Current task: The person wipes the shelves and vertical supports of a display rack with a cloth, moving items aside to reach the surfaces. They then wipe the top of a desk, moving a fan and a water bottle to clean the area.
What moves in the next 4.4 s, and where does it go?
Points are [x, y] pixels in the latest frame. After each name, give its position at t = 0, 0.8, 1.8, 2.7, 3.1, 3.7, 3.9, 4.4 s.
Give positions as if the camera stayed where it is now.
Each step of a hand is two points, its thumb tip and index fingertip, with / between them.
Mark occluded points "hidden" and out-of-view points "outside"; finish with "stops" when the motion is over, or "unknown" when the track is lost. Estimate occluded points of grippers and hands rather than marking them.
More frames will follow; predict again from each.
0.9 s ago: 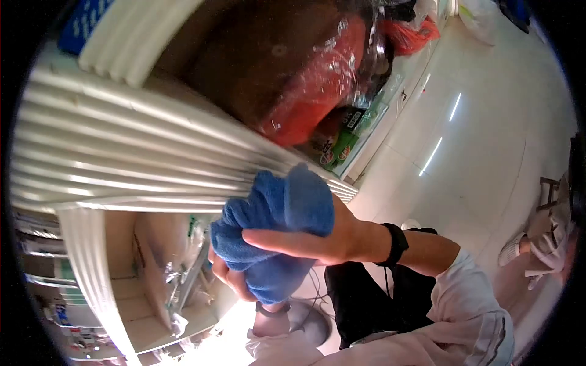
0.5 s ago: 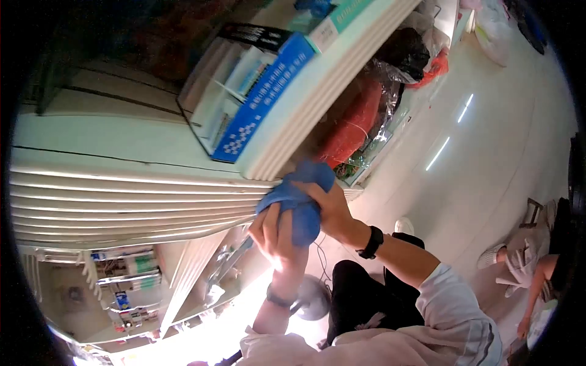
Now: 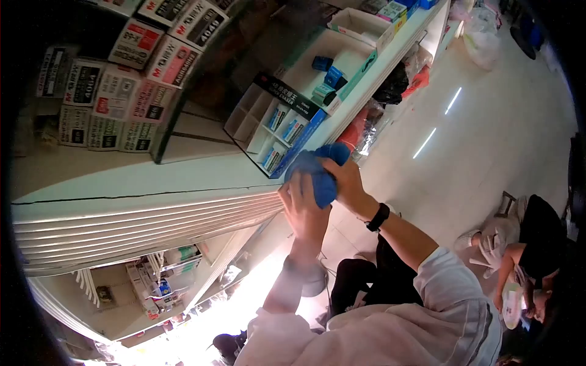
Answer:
blue cloth: [317, 172] [316, 160] [410, 58] [414, 47] [402, 64] outside hidden hidden
left hand: [320, 196]/[308, 172] [318, 193]/[306, 165] [414, 89]/[397, 59] [421, 73]/[406, 48] [408, 89]/[392, 66] [474, 36]/outside unknown
right hand: [319, 173]/[313, 158] [328, 172]/[316, 155] [417, 65]/[400, 48] [423, 53]/[408, 38] [413, 71]/[395, 53] [487, 41]/outside unknown

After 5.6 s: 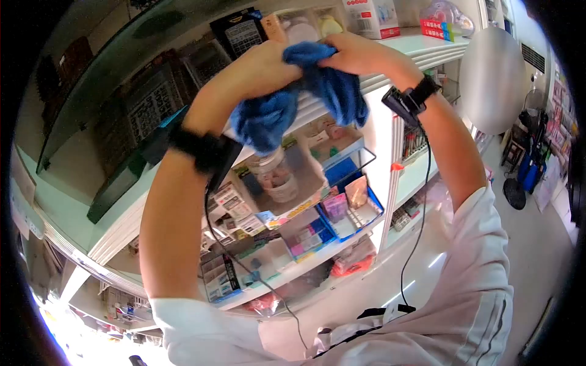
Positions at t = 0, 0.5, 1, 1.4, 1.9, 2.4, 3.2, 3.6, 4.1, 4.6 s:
blue cloth: [307, 73] [306, 74] [357, 55] [344, 65] [368, 53] [410, 42] [410, 42] [374, 45] [397, 44] [375, 44]
left hand: [295, 76]/[294, 68] [291, 80]/[295, 72] [338, 56]/[337, 49] [333, 74]/[331, 63] [361, 57]/[361, 49] [406, 47]/[398, 36] [399, 43]/[396, 39] [376, 45]/[372, 42] [392, 45]/[387, 42] [362, 41]/[357, 39]
right hand: [320, 66]/[321, 58] [328, 69]/[332, 63] [369, 51]/[367, 45] [356, 65]/[346, 56] [377, 52]/[365, 49] [420, 41]/[411, 39] [425, 40]/[417, 37] [382, 39]/[371, 39] [415, 40]/[401, 36] [391, 36]/[381, 35]

